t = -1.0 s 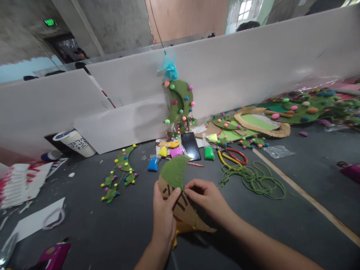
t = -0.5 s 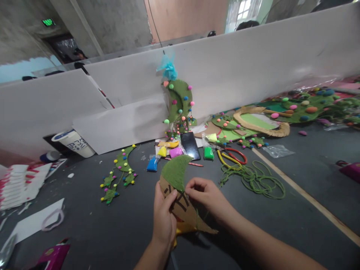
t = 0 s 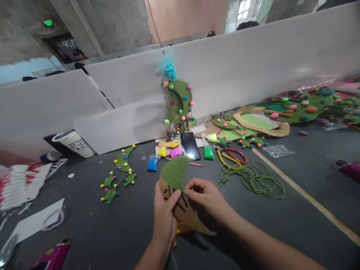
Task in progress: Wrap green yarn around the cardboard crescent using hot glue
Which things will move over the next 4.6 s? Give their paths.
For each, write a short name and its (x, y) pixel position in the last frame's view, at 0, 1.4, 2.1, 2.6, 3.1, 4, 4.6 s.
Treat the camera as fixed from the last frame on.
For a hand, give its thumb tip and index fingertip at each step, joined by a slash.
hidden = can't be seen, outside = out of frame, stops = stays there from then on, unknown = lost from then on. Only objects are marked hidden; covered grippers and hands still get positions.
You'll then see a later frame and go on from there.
left hand: (179, 189)/(170, 179) (181, 190)/(171, 178) (183, 192)/(173, 178) (182, 191)/(173, 178) (172, 185)/(163, 175) (177, 189)/(168, 179) (180, 191)/(164, 175)

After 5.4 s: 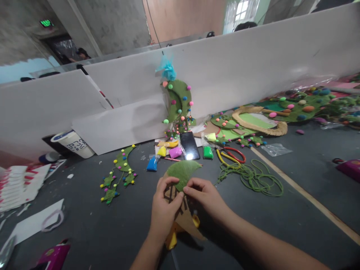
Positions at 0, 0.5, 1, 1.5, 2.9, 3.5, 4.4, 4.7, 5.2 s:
cardboard crescent partly wrapped in green yarn: (180, 198) (180, 198) (180, 198) (181, 195) (180, 193) (182, 191) (186, 193) (184, 186) (171, 180)
left hand: (181, 193)/(178, 183) (180, 191)/(179, 185) (181, 191)/(179, 186) (162, 181)/(167, 186) (181, 189)/(175, 172) (192, 198)/(172, 170) (188, 199)/(186, 178) (183, 193)/(168, 167) (167, 185)/(170, 171)
right hand: (183, 188)/(189, 195) (183, 188)/(189, 195) (184, 188)/(189, 195) (187, 185)/(192, 191) (185, 191)/(188, 194) (188, 189)/(191, 191) (189, 188)/(189, 192) (190, 186)/(190, 190) (199, 187)/(194, 186)

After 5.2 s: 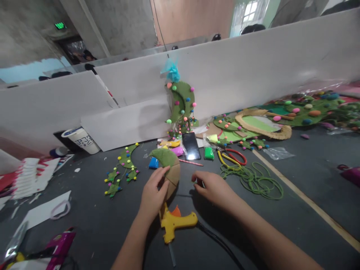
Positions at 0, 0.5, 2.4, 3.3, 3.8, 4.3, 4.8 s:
yellow hot glue gun: (175, 222) (166, 227) (183, 193) (185, 192) (187, 190) (188, 186) (190, 183)
left hand: (167, 182)/(170, 169) (161, 181)/(165, 168) (165, 189)/(167, 174) stops
right hand: (198, 185)/(193, 184) (181, 228)/(176, 222) (183, 199)/(186, 203) (183, 196)/(187, 203) (184, 193)/(186, 199) unknown

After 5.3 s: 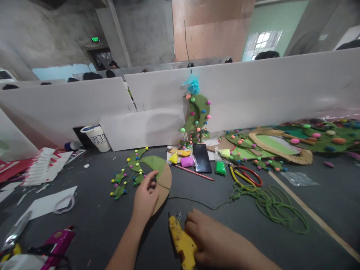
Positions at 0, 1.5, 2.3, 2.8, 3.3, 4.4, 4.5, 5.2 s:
cardboard crescent partly wrapped in green yarn: (161, 180) (192, 205) (193, 206) (194, 209) (192, 209) (186, 205) (183, 201) (165, 188)
yellow hot glue gun: (183, 241) (194, 243) (194, 243) (194, 243) (194, 243) (194, 243) (194, 243) (189, 236)
left hand: (159, 187)/(158, 174) (185, 212)/(189, 195) (185, 213)/(189, 197) (187, 210)/(188, 202) (188, 207)/(185, 205) (181, 202)/(183, 197) (177, 199)/(180, 192) (163, 187)/(165, 177)
right hand: (195, 254)/(191, 243) (204, 197)/(204, 201) (204, 197)/(206, 200) (203, 201)/(204, 191) (200, 206)/(201, 195) (202, 200)/(201, 191) (206, 194)/(205, 190) (198, 249)/(193, 237)

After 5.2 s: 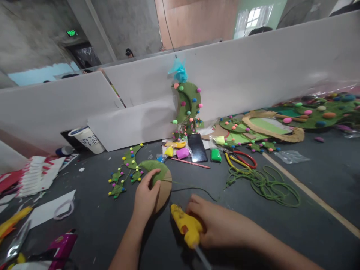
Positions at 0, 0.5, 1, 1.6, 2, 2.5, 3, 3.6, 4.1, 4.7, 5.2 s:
cardboard crescent partly wrapped in green yarn: (161, 182) (169, 187) (170, 188) (170, 188) (170, 188) (170, 188) (171, 188) (172, 188) (158, 182) (180, 195) (184, 198)
yellow hot glue gun: (187, 225) (193, 193) (192, 194) (193, 193) (194, 192) (194, 191) (196, 187) (202, 179) (180, 226) (188, 230) (188, 230)
left hand: (159, 181)/(160, 171) (166, 185)/(168, 174) (166, 186)/(168, 174) (166, 185)/(167, 174) (166, 186)/(167, 174) (165, 186)/(167, 174) (165, 186)/(168, 174) (166, 186)/(168, 175) (153, 180)/(155, 170) (172, 194)/(178, 183) (175, 197)/(181, 186)
right hand: (196, 236)/(190, 225) (189, 200)/(195, 207) (188, 201)/(191, 206) (188, 200)/(190, 205) (188, 200)/(190, 205) (189, 199)/(190, 203) (191, 196)/(193, 201) (196, 185)/(196, 189) (191, 237)/(185, 226) (193, 195)/(192, 192) (196, 188)/(196, 192)

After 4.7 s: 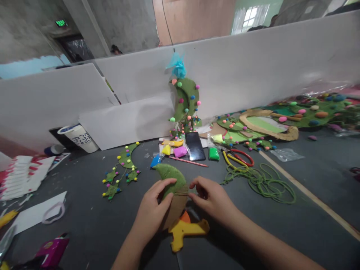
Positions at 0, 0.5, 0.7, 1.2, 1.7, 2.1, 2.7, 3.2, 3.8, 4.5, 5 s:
cardboard crescent partly wrapped in green yarn: (178, 195) (182, 198) (181, 198) (182, 199) (181, 199) (180, 199) (178, 199) (179, 199) (180, 197) (190, 187) (192, 186)
left hand: (170, 194)/(176, 182) (173, 198)/(179, 186) (173, 198)/(179, 186) (174, 201)/(180, 190) (175, 200)/(179, 192) (176, 200)/(178, 193) (178, 199)/(177, 195) (186, 211)/(176, 193) (196, 214)/(178, 183) (180, 198)/(173, 185) (182, 198)/(187, 188)
right hand: (191, 195)/(191, 192) (195, 188)/(195, 191) (194, 188)/(194, 191) (193, 191)/(194, 195) (192, 193)/(193, 197) (191, 195)/(193, 199) (190, 198)/(191, 202) (191, 196)/(194, 202) (190, 207)/(193, 214) (192, 201)/(196, 207) (191, 197)/(194, 202)

